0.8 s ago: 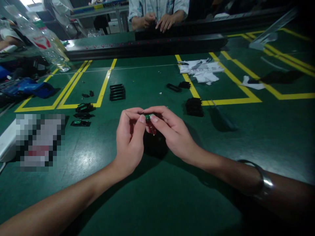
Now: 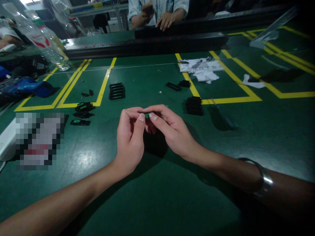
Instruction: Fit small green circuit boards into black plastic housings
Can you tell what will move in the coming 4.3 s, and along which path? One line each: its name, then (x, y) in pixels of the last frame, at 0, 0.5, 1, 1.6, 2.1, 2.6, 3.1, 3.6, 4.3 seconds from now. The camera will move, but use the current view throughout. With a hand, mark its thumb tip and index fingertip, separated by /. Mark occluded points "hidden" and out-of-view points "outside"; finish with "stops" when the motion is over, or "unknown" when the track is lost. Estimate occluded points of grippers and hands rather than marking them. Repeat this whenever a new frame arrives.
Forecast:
right hand: (150, 116)/(143, 113) (149, 118)/(142, 112) (147, 123)/(138, 109) stops

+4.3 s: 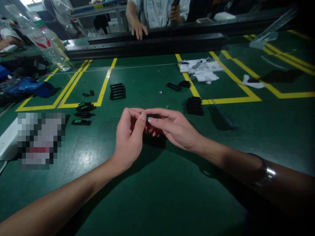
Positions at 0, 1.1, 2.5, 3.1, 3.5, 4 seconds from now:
left hand: (148, 115)/(145, 123) (148, 115)/(145, 121) (145, 112)/(143, 116) (147, 114)/(149, 110) (147, 115)/(150, 112) (148, 115)/(150, 114)

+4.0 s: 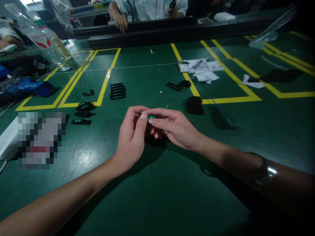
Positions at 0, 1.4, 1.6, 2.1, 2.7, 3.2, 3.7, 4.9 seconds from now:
black plastic housing with green circuit board: (150, 118) (144, 110) (145, 111) (150, 115) (149, 115) stops
left hand: (149, 114)/(151, 114) (143, 109)/(147, 108) (144, 110)/(147, 108) (149, 114)/(153, 110) (148, 113)/(153, 111) (146, 111)/(154, 111) (144, 110)/(153, 111) (150, 115)/(155, 112)
right hand: (149, 122)/(141, 113) (155, 112)/(150, 111) (156, 113)/(151, 112) (152, 112)/(153, 116) (150, 113)/(154, 121) (151, 113)/(152, 117) stops

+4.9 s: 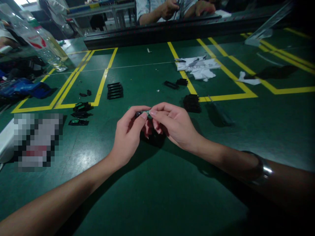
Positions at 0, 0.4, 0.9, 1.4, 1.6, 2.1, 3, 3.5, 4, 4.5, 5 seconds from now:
left hand: (146, 114)/(151, 110) (147, 115)/(151, 110) (147, 116)/(152, 111) (147, 116)/(152, 110) (147, 115)/(152, 110) (147, 116)/(152, 110) (142, 110)/(151, 110) stops

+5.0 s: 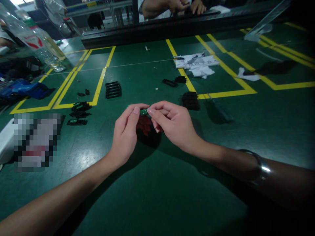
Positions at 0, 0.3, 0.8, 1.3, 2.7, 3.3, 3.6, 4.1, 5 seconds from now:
left hand: (139, 107)/(150, 108) (138, 107)/(148, 108) (144, 110)/(150, 108) (143, 110)/(150, 108) (142, 111)/(150, 108) (143, 111)/(150, 108) (142, 111)/(150, 108) (143, 114)/(151, 110) (144, 113)/(154, 109)
right hand: (146, 110)/(148, 115) (146, 111)/(148, 115) (146, 111)/(149, 115) (147, 109)/(150, 115) (146, 111)/(150, 115) (146, 111)/(149, 114) (148, 105)/(153, 110) (147, 110)/(148, 116) (149, 108)/(149, 117)

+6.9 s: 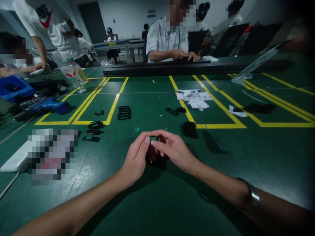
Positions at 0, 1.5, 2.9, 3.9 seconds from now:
left hand: (151, 138)/(160, 134) (154, 140)/(161, 136) (156, 141)/(165, 134) (157, 142)/(166, 134)
right hand: (150, 142)/(146, 136) (152, 143)/(146, 137) (155, 142)/(150, 139) (157, 139)/(155, 141)

